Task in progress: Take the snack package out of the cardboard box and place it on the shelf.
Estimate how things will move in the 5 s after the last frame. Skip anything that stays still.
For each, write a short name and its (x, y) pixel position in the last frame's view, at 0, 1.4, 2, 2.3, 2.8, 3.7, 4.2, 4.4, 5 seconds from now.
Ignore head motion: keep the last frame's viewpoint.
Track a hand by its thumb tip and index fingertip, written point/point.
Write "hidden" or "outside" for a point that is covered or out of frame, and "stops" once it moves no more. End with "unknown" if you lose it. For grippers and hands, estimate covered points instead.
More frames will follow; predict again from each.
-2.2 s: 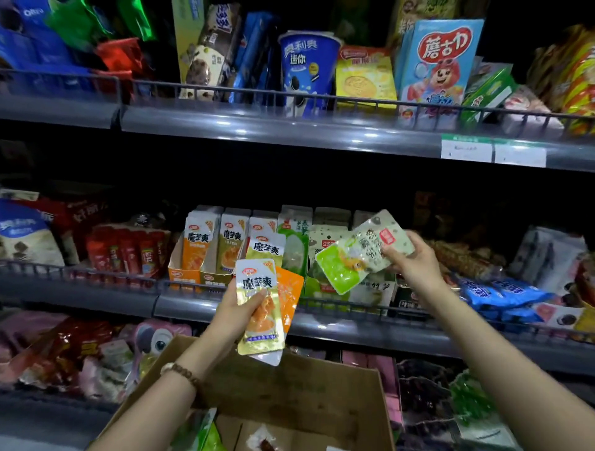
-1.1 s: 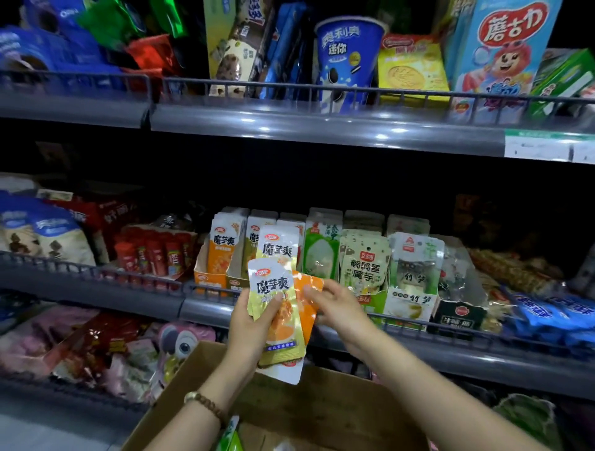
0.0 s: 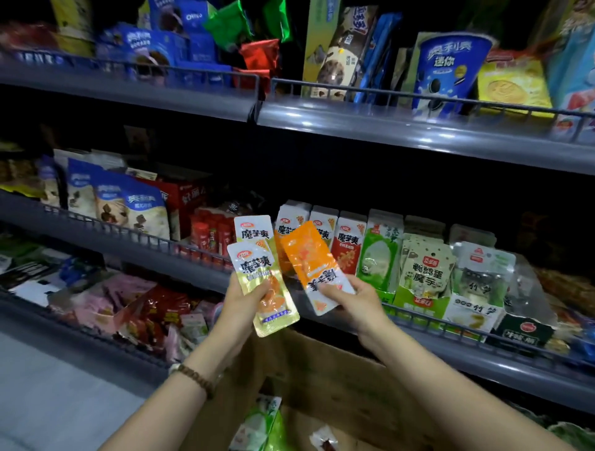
gold and white konjac packet: (263, 286) (273, 278) (319, 302) (318, 303) (317, 274) (316, 243) stops
gold and white konjac packet: (256, 234) (309, 264) (325, 302) hidden hidden hidden hidden hidden hidden
orange and white konjac packet: (316, 267) (283, 241) stops
clear packet of red-brown jerky: (324, 440) (324, 440) (324, 440) (324, 440) (324, 440) (324, 440) (324, 440) (324, 440) outside
left hand: (268, 280)/(260, 265) (273, 275)/(280, 278) (334, 307)/(331, 291) (331, 323)/(336, 307) (320, 295)/(315, 282) (305, 261)/(296, 240) (313, 300)/(306, 273) (319, 366)/(308, 334) outside
right hand: (317, 287)/(322, 282) (316, 255)/(298, 258) (338, 266)/(315, 264) (326, 282)/(333, 236) (330, 273)/(329, 231) (322, 237)/(321, 209) (344, 284)/(347, 251) (360, 356)/(362, 323) outside

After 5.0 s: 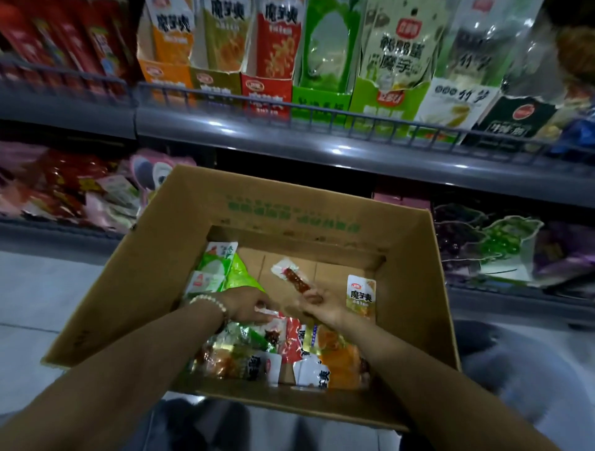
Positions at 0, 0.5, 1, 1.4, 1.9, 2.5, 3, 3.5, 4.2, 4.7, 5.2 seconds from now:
clear packet of red-brown jerky: (297, 281) (296, 281) (292, 265) (277, 273) (310, 253) (296, 251) (382, 238) (523, 159) (516, 63) (542, 60) (536, 64)
clear packet of red-brown jerky: (268, 314) (273, 302) (246, 279) (264, 262) hidden hidden hidden hidden hidden hidden hidden
left hand: (274, 317)/(273, 305) (266, 290)/(260, 288) (240, 263)/(239, 258) (272, 241)/(277, 246) (293, 207)/(278, 203) (318, 250)/(317, 228) (393, 235)/(391, 216) (525, 173)/(508, 158) (507, 128)/(523, 67) (518, 133)/(511, 72) (348, 233)/(332, 193)
right hand: (295, 302)/(299, 300) (309, 284)/(318, 285) (309, 274)/(313, 279) (294, 281)/(301, 287) (306, 257)/(305, 244) (327, 246)/(309, 238) (395, 212)/(401, 172) (543, 149)/(548, 93) (518, 67)/(528, 19) (539, 66)/(561, 16) (397, 209)/(397, 171)

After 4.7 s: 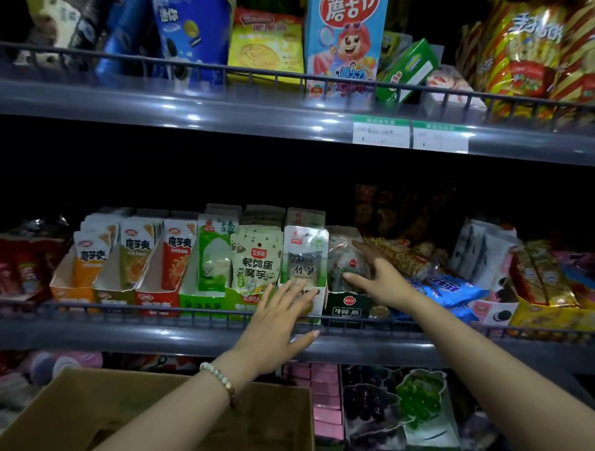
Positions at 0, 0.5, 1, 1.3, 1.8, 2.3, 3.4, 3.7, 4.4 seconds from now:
bunch of orange and white konjac packets: outside outside outside outside outside outside outside outside (61, 441)
gold and white konjac packet: hidden hidden outside outside outside outside (86, 430) (57, 427) (28, 428)
left hand: (323, 332)/(319, 284) (195, 445)/(206, 388) outside outside outside outside outside/(141, 432) outside outside/(76, 431)
right hand: (343, 274)/(350, 243) (248, 406)/(252, 365) outside outside outside outside (131, 409)/(115, 434) (132, 415)/(174, 362) (109, 398)/(134, 357)

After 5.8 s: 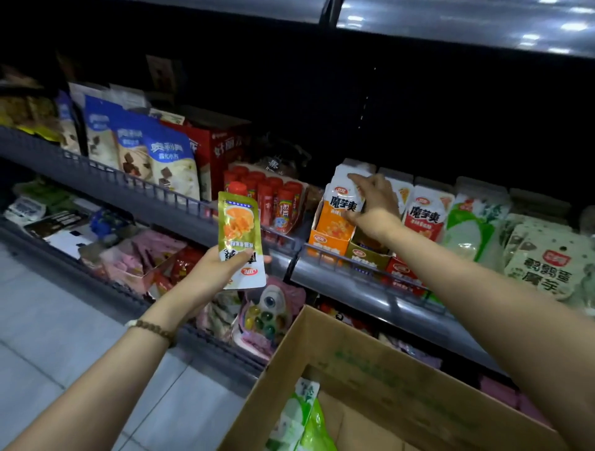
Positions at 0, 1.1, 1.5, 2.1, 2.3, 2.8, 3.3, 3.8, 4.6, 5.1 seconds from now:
gold and white konjac packet: (241, 240) (395, 230) (404, 178) (382, 216) stops
panda bamboo shoot packet: (275, 450) (275, 450) (275, 450) (275, 450) (275, 450) (275, 450) outside outside outside outside
bright green bamboo shoot packet: (293, 417) (293, 417) (293, 417) (293, 417) (293, 417) (293, 417) (293, 417) (361, 379) (500, 330) (532, 291)
left hand: (253, 246)/(265, 247) (375, 233)/(370, 227) (382, 256)/(366, 226) (370, 276)/(361, 239) (344, 336)/(334, 293) (299, 377)/(294, 337) (299, 379)/(288, 331) (382, 433)/(339, 352) (565, 410)/(570, 404) (580, 329)/(528, 313)
right hand: (343, 208)/(352, 172) (422, 232)/(437, 218) (419, 166)/(434, 147) (389, 212)/(402, 177) (391, 266)/(396, 230) (305, 419)/(306, 434) (286, 439)/(292, 449) (402, 430)/(386, 418) (577, 433)/(556, 403) outside

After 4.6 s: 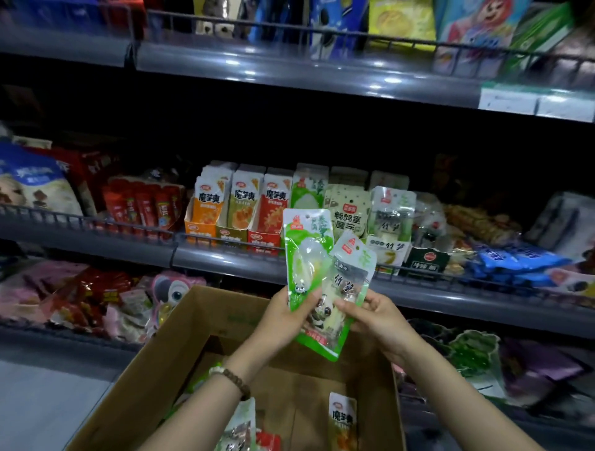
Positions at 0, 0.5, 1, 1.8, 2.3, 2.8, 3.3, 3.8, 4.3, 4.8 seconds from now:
panda bamboo shoot packet: (338, 295) (439, 190) (397, 210) (389, 219) stops
bright green bamboo shoot packet: (308, 260) (335, 231) (342, 232) (322, 214) (310, 177) (306, 210) stops
panda bamboo shoot packet: (239, 428) (239, 428) (239, 428) (239, 428) (239, 428) (239, 428) (239, 428) (239, 428) (229, 442) outside
left hand: (321, 291)/(325, 288) (335, 245)/(328, 246) (342, 245)/(329, 248) (310, 233)/(316, 232) (293, 226)/(277, 205) (293, 233)/(285, 205) (286, 261)/(283, 235) (243, 363)/(232, 342) (230, 440)/(220, 426) outside
right hand: (336, 305)/(333, 294) (422, 204)/(424, 202) (395, 216)/(397, 205) (341, 191)/(339, 171) (323, 156)/(325, 141) (314, 186)/(316, 176) (307, 210)/(305, 192) (283, 360)/(283, 341) (280, 449)/(291, 435) outside

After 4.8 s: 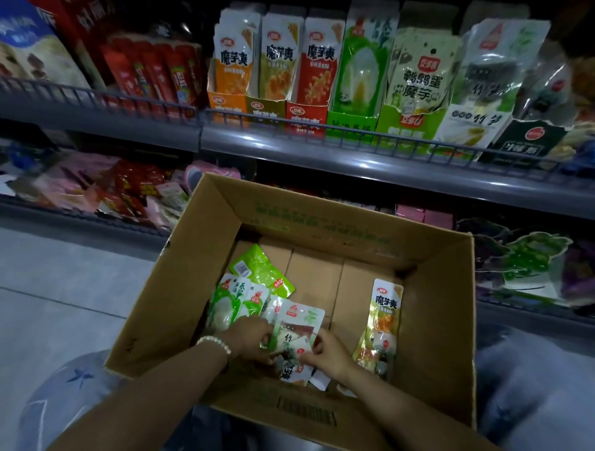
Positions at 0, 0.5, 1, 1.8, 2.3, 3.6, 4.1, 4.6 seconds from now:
panda bamboo shoot packet: (294, 337) (312, 279) (340, 214) (363, 211) (370, 202) (535, 55) (501, 73) (552, 39)
pale green quail egg konjac packet: hidden (292, 328) (302, 270) (311, 234) (323, 254) (418, 128) (406, 135) (397, 133)
clear packet of red-brown jerky: hidden hidden (321, 242) (311, 198) (322, 216) (420, 97) (407, 104) (399, 101)
left hand: (272, 360)/(267, 340) (306, 312)/(299, 301) (324, 230)/(328, 223) (318, 192)/(281, 150) (357, 214)/(350, 213) (442, 100)/(447, 95) (427, 110)/(435, 101) (419, 114)/(408, 96)
right hand: (298, 356)/(300, 331) (319, 291)/(320, 289) (343, 210)/(348, 212) (376, 199)/(363, 203) (380, 188)/(375, 190) (505, 81)/(511, 60) (489, 72)/(492, 59) (527, 5)/outside

